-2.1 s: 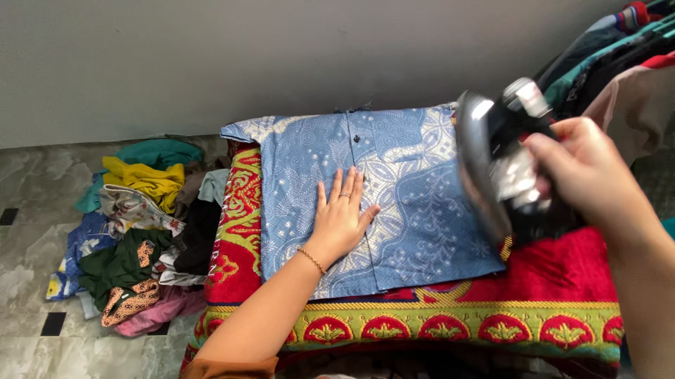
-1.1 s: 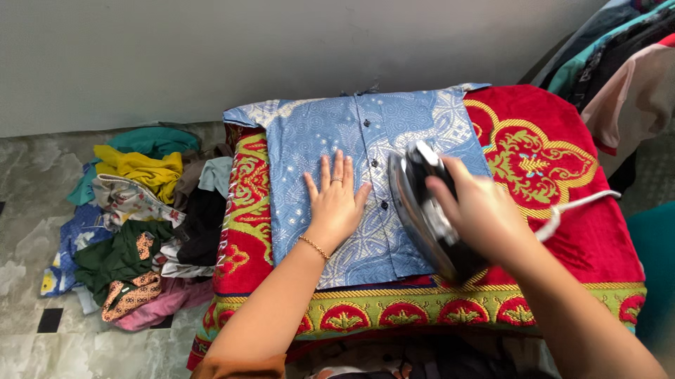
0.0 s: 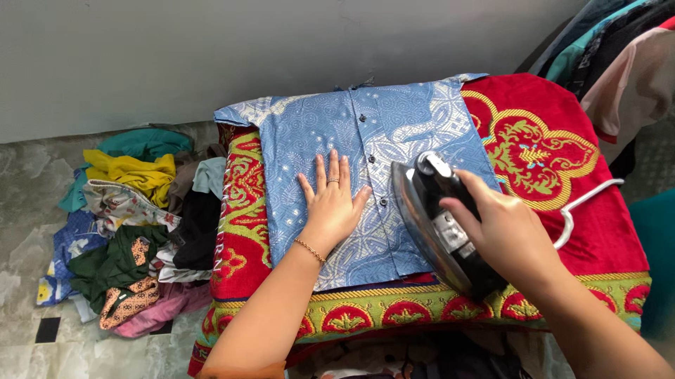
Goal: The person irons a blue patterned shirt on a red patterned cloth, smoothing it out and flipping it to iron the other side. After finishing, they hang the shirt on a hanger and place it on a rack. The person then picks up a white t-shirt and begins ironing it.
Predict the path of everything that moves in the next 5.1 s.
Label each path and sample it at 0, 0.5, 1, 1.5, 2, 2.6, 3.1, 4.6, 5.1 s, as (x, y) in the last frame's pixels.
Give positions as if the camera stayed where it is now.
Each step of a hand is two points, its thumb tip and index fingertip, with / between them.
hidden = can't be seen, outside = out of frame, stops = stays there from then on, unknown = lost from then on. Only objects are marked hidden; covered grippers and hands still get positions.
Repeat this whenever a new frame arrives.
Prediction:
black and silver iron: (445, 226) (432, 115) (491, 198) (456, 113) (471, 199) (435, 158) (414, 137) (472, 238) (409, 254)
left hand: (367, 189)/(342, 157) (373, 192)/(341, 158) (377, 200)/(338, 165) (378, 202)/(340, 166) (380, 209)/(342, 166) (383, 222)/(341, 164) (384, 222)/(336, 171) (284, 267)/(269, 277) (280, 268)/(270, 274)
right hand: (443, 201)/(459, 170) (426, 72)/(447, 64) (496, 169)/(514, 148) (452, 67)/(472, 66) (472, 167)/(484, 148) (425, 129)/(434, 107) (400, 120)/(399, 95) (480, 238)/(453, 203) (411, 259)/(384, 224)

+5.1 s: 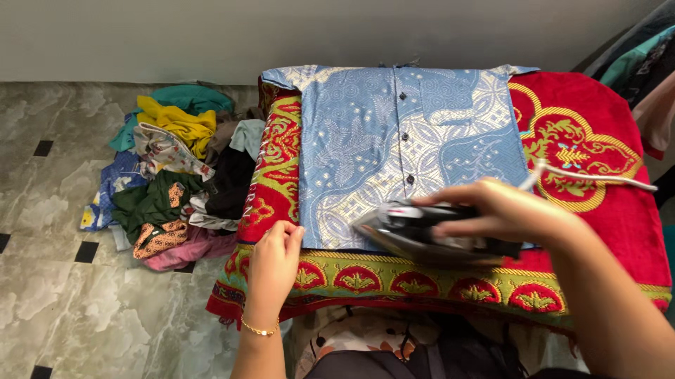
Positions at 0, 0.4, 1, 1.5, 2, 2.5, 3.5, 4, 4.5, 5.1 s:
black and silver iron: (435, 232) (487, 245) (363, 145) (362, 172) (332, 118) (351, 193) (339, 216) (338, 121) (342, 203) (356, 111)
left hand: (305, 229)/(294, 234) (316, 234)/(299, 240) (311, 232)/(301, 239) (314, 232)/(302, 240) (316, 230)/(305, 238) (316, 237)/(305, 242) (274, 212)/(275, 217) (274, 216)/(269, 205) (271, 219)/(266, 209) (278, 219)/(273, 210)
right hand: (437, 236)/(413, 200) (517, 256)/(481, 204) (356, 110)/(353, 90) (355, 144)/(366, 116) (325, 82)/(332, 66) (348, 170)/(351, 136) (344, 200)/(352, 163) (331, 80)/(344, 62) (341, 183)/(352, 146) (351, 67)/(358, 51)

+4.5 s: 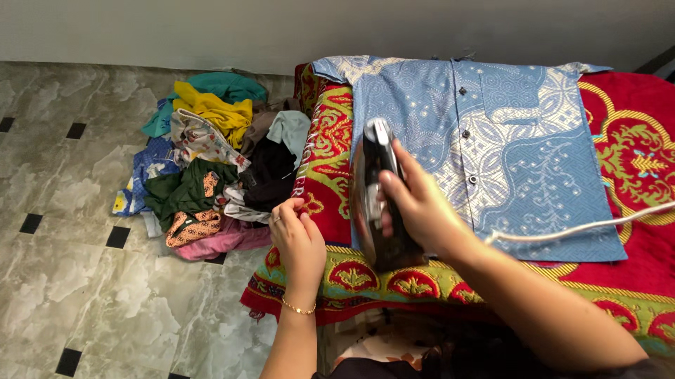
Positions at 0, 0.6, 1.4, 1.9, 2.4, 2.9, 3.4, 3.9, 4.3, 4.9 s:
black and silver iron: (382, 200) (396, 105) (414, 75) (423, 195) (405, 76) (402, 122) (377, 77) (387, 122) (387, 111) (402, 150)
left hand: (305, 214)/(301, 203) (313, 214)/(308, 204) (364, 222)/(353, 192) (358, 224)/(348, 192) (362, 224)/(352, 194) (360, 221)/(354, 199) (365, 222)/(348, 200) (363, 224)/(348, 203) stops
right hand: (384, 180)/(394, 141) (395, 59)/(401, 42) (418, 20)/(414, 24) (440, 177)/(447, 144) (410, 22)/(402, 27) (406, 85)/(414, 64) (372, 29)/(373, 21) (379, 84)/(382, 65) (381, 73)/(384, 58) (406, 119)/(408, 96)

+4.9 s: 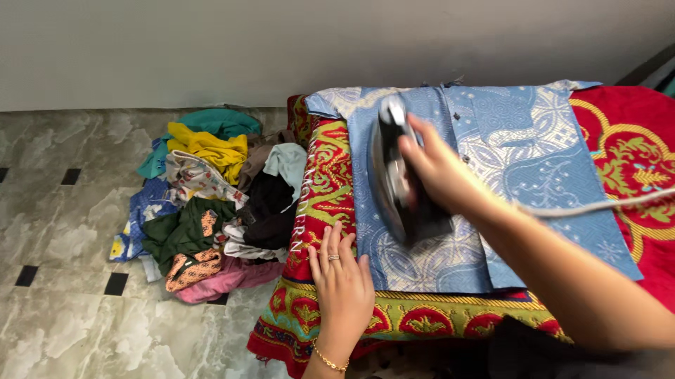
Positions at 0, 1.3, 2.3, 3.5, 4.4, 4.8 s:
black and silver iron: (403, 177) (463, 258) (439, 262) outside outside outside
left hand: (364, 256)/(350, 234) (357, 255)/(344, 232) (322, 258)/(314, 239) (401, 244)/(380, 211) (494, 275)/(465, 225) (435, 236)/(394, 200)
right hand: (405, 147)/(406, 122) (457, 244)/(460, 202) (426, 237)/(426, 190) (631, 252)/(625, 187) (642, 179)/(639, 140) outside

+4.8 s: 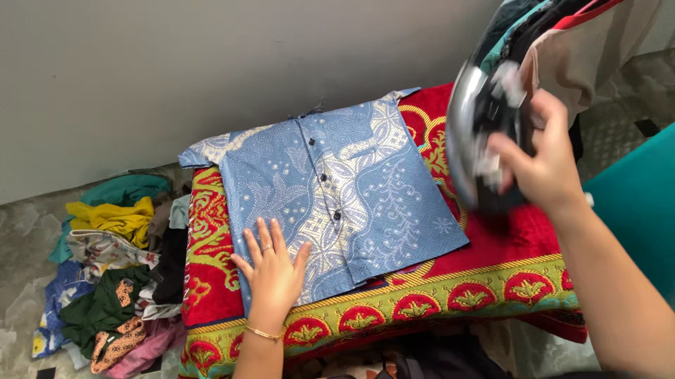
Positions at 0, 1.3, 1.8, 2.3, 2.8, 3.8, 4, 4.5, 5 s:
black and silver iron: (487, 142) (502, 94) stops
blue patterned shirt: (335, 200) (334, 193) (400, 238) (395, 242) (397, 255) (326, 101) (350, 181) (357, 205) (349, 209)
left hand: (308, 244)/(270, 221) (248, 164)/(251, 165) (280, 322)/(283, 279) (350, 126)/(334, 117) (312, 134)/(300, 144) (125, 161)/(108, 146) (220, 294)/(220, 269) (246, 323)/(239, 293) (232, 335)/(235, 332)
right hand: (496, 144)/(523, 103) (431, 207)/(439, 204) (553, 228)/(558, 205) (543, 246)/(546, 237) (555, 246)/(546, 240) (538, 135)/(545, 124) (510, 234)/(497, 222) (519, 283)/(503, 270) (381, 298)/(369, 267)

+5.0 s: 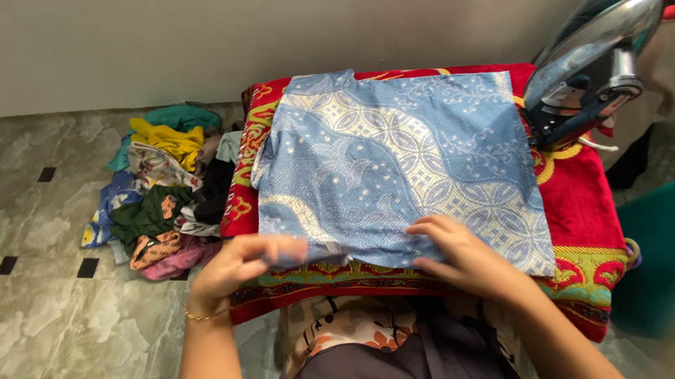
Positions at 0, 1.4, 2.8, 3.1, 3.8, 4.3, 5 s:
black and silver iron: (582, 79) (582, 79) (582, 79) (582, 79) (582, 79) (582, 79) (497, 135)
blue patterned shirt: (403, 171) (396, 184) (388, 177) (388, 180) (393, 182) (395, 175) (395, 175)
left hand: (274, 264)/(274, 264) (259, 148)/(266, 149) (260, 160)/(243, 145) (262, 163)/(239, 154) (286, 109)/(272, 110) (367, 191)/(348, 150) (346, 214)/(313, 180)
right hand: (415, 264)/(409, 233) (451, 121)/(469, 92) (445, 123)/(464, 96) (442, 124)/(460, 95) (418, 167)/(433, 132) (527, 146)/(579, 138) (497, 138)/(520, 118)

